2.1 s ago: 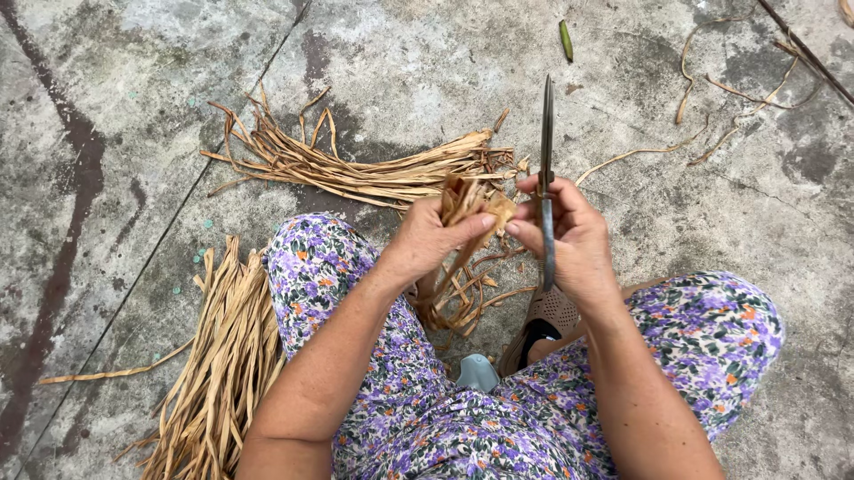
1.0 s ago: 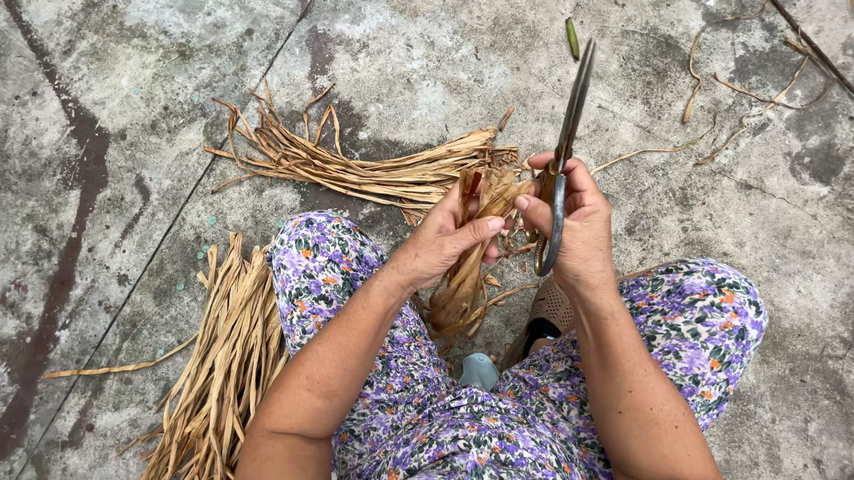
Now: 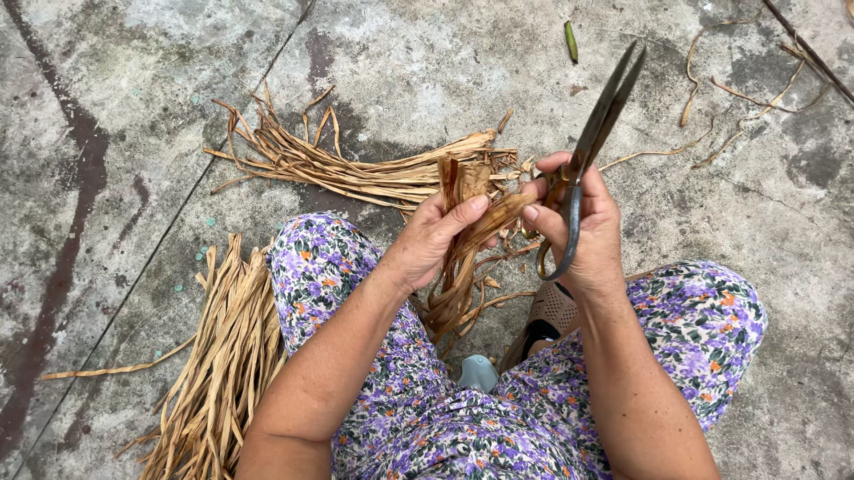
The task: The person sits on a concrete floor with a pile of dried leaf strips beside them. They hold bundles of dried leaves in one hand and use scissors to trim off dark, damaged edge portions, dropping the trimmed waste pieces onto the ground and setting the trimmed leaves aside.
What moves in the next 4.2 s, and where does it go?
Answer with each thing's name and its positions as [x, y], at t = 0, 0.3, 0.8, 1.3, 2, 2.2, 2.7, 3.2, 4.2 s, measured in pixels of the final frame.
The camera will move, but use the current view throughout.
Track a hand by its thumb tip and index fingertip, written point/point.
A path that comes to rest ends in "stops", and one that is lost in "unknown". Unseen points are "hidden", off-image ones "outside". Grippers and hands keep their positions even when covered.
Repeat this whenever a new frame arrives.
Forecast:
large metal scissors: [576, 167] [594, 164] [579, 162] [628, 150] [553, 177] [562, 169] [584, 162] [557, 175] [574, 168]
bundle of dried leaf strips: [466, 240] [471, 246] [458, 239] [439, 240] [471, 238] [478, 238] [472, 243] [471, 236] [472, 247]
left hand: [479, 201]/[491, 198] [491, 218]/[498, 211] [498, 220]/[496, 207] [466, 178]/[470, 174] [505, 218]/[493, 189] [518, 231]/[506, 187] [499, 219]/[509, 205] [511, 228]/[498, 193] [503, 235]/[510, 224]
right hand: [526, 208]/[545, 163] [537, 202]/[560, 158] [525, 203]/[548, 155] [565, 179]/[594, 141] [499, 216]/[533, 171] [514, 204]/[537, 166] [535, 200]/[556, 161] [513, 211]/[537, 172] [523, 203]/[547, 161]

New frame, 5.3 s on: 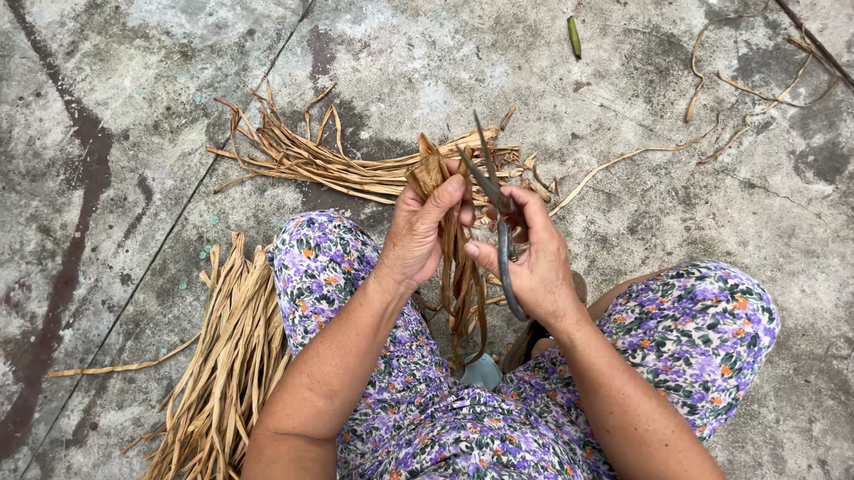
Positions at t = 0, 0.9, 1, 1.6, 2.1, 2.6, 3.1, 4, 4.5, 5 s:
large metal scissors: [502, 209] [498, 212] [507, 215] [568, 192] [556, 210] [466, 280] [448, 298] [556, 194] [591, 194] [523, 232]
bundle of dried leaf strips: [454, 240] [466, 243] [465, 242] [533, 186] [503, 221] [407, 141] [413, 156] [383, 137] [409, 168] [402, 174]
left hand: [457, 185]/[461, 173] [469, 189]/[474, 182] [465, 188]/[473, 180] [453, 160]/[467, 153] [460, 126]/[485, 120] [380, 34]/[402, 23] [386, 27]/[417, 17] [408, 134]/[433, 124] [423, 181]/[440, 177] [417, 180]/[399, 204]
right hand: [467, 249]/[503, 190] [466, 245]/[488, 202] [476, 233]/[494, 203] [519, 186]/[545, 167] [491, 245]/[513, 213] [456, 287]/[449, 275] [454, 323]/[452, 296] [520, 230]/[542, 173] [554, 217]/[565, 193] [498, 263]/[504, 216]

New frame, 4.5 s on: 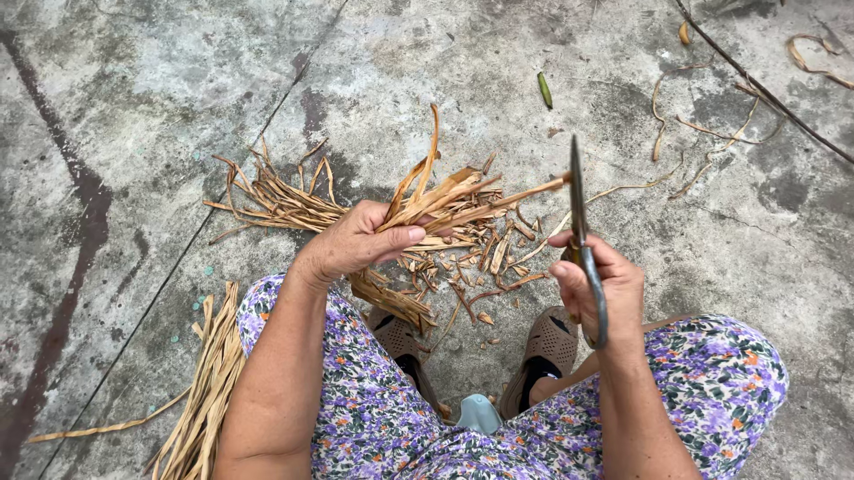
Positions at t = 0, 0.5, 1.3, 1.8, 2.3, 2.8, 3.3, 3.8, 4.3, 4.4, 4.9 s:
large metal scissors: [582, 240] [520, 280] [548, 261] [513, 278] [524, 273] [499, 289] [508, 274] [492, 281] [474, 284] [479, 280] [532, 249]
bundle of dried leaf strips: [407, 224] [401, 230] [398, 244] [410, 269] [417, 280] [398, 262] [416, 274] [351, 197] [369, 207] [377, 213] [376, 204]
left hand: [421, 236]/[437, 231] [416, 235]/[399, 259] [377, 241]/[408, 254] [399, 288]/[421, 293] [417, 309]/[429, 313] [390, 277]/[413, 284] [419, 294]/[430, 302] [348, 180]/[373, 180] [375, 200]/[398, 193] [381, 208]/[402, 206] [369, 182]/[407, 189]
right hand: [549, 264]/[557, 240] [498, 312]/[501, 264] [522, 291]/[520, 261] [504, 309]/[487, 273] [516, 301]/[508, 288] [505, 308]/[472, 303] [508, 294]/[488, 294] [485, 300]/[464, 294] [485, 301]/[444, 291] [492, 294]/[449, 286] [498, 266]/[494, 257]

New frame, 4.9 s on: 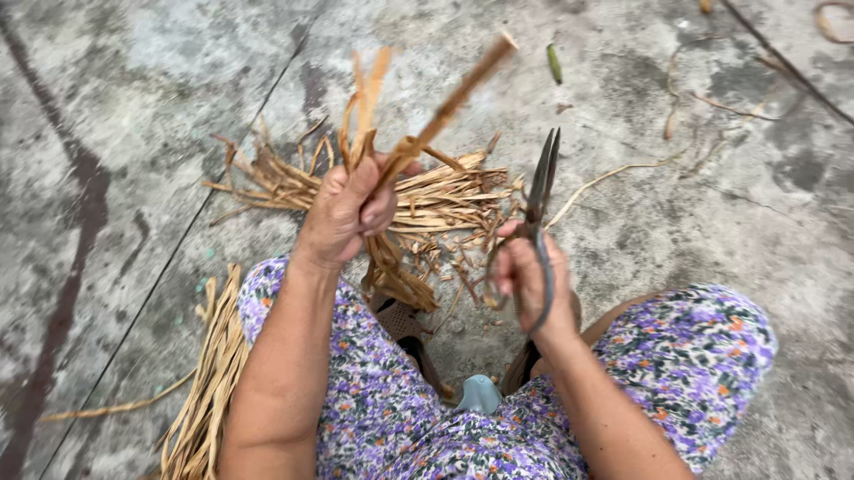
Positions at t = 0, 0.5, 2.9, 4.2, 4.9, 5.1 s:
large metal scissors: [532, 229] [499, 213] [678, 228] [643, 157] [543, 157] [563, 149]
bundle of dried leaf strips: [378, 187] [462, 177] hidden hidden hidden hidden
bundle of dried leaf strips: hidden hidden hidden [349, 137] [484, 211] [491, 218]
left hand: [370, 165]/[408, 172] [467, 199]/[461, 147] [376, 227]/[373, 223] [350, 135]/[344, 131] [495, 218]/[486, 217] [499, 252]/[498, 234]
right hand: [499, 246]/[495, 238] [455, 244]/[473, 211] [732, 193]/[693, 170] [654, 168]/[616, 161] [486, 186]/[515, 155] [496, 185]/[529, 152]

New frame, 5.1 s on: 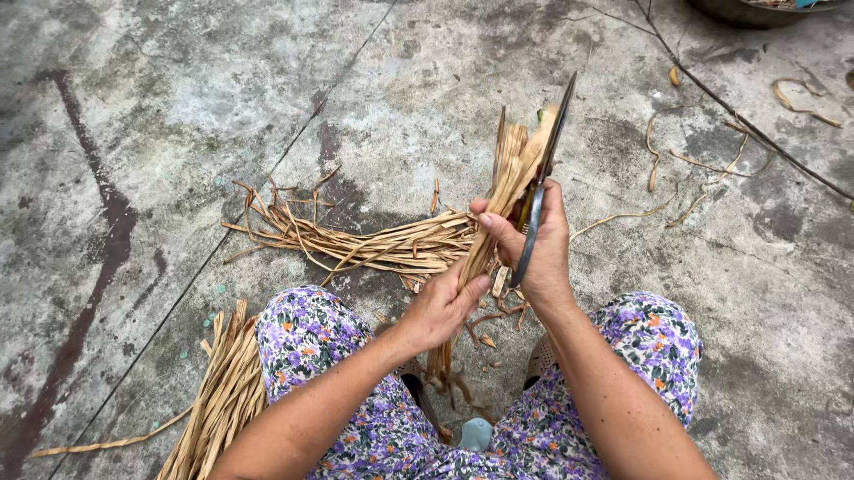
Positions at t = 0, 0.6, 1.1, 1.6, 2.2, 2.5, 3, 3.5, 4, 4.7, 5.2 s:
large metal scissors: [542, 183] [502, 221] [526, 201] [539, 196] [494, 236] [485, 243] [481, 247] [515, 233] [519, 244] [529, 273] [564, 238]
bundle of dried leaf strips: [480, 247] [467, 244] [471, 256] [460, 258] [432, 246] [440, 247] [438, 247] [448, 251] [448, 254] [432, 272] [447, 277]
left hand: [489, 279]/[489, 264] [471, 222]/[483, 217] [475, 230]/[492, 219] [481, 242]/[486, 229] [447, 224]/[445, 218] [457, 230]/[455, 218] [454, 231]/[452, 223] [467, 241]/[472, 234] [460, 243]/[472, 239] [445, 263]/[464, 286] [462, 256]/[484, 261]
right hand: [483, 215]/[512, 186] [475, 248]/[485, 221] [490, 232]/[516, 206] [501, 224]/[525, 200] [464, 277]/[489, 216] [459, 287]/[489, 224] [456, 290]/[481, 236] [475, 264]/[489, 232] [490, 264]/[500, 223] [514, 306]/[511, 271] [515, 259]/[531, 233]

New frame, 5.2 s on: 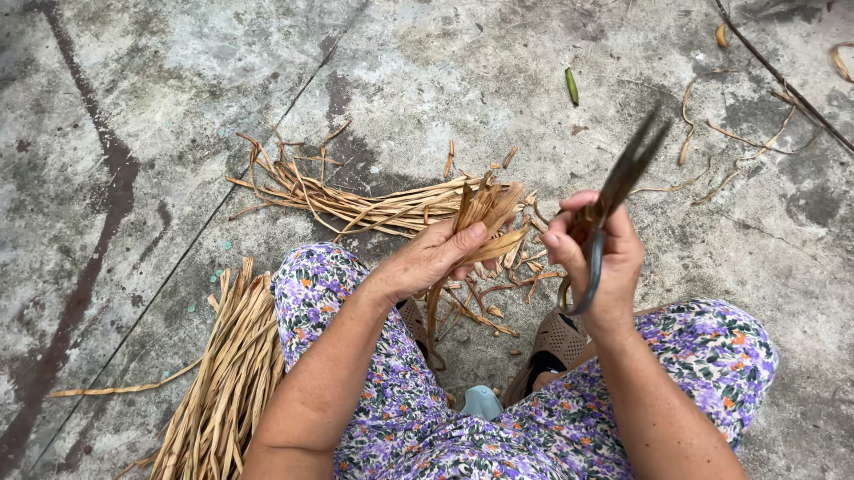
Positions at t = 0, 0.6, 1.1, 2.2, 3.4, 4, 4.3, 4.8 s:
large metal scissors: [599, 213] [560, 200] [577, 194] [571, 221] [540, 241] [529, 242] [553, 238] [547, 251]
bundle of dried leaf strips: [464, 247] [485, 240] [487, 261] [441, 235] [434, 233] [435, 242] stops
left hand: [484, 227]/[504, 232] [507, 249]/[503, 180] [493, 234]/[515, 221] [467, 221]/[469, 212] [459, 214]/[453, 190] [472, 228]/[468, 211] [468, 223]/[463, 206] [477, 248]/[482, 228]
right hand: [542, 233]/[562, 206] [504, 242]/[535, 195] [523, 226]/[540, 187] [528, 233]/[542, 195] [511, 279]/[527, 231] [506, 284]/[526, 233] [526, 276]/[536, 237] [526, 293]/[534, 237]

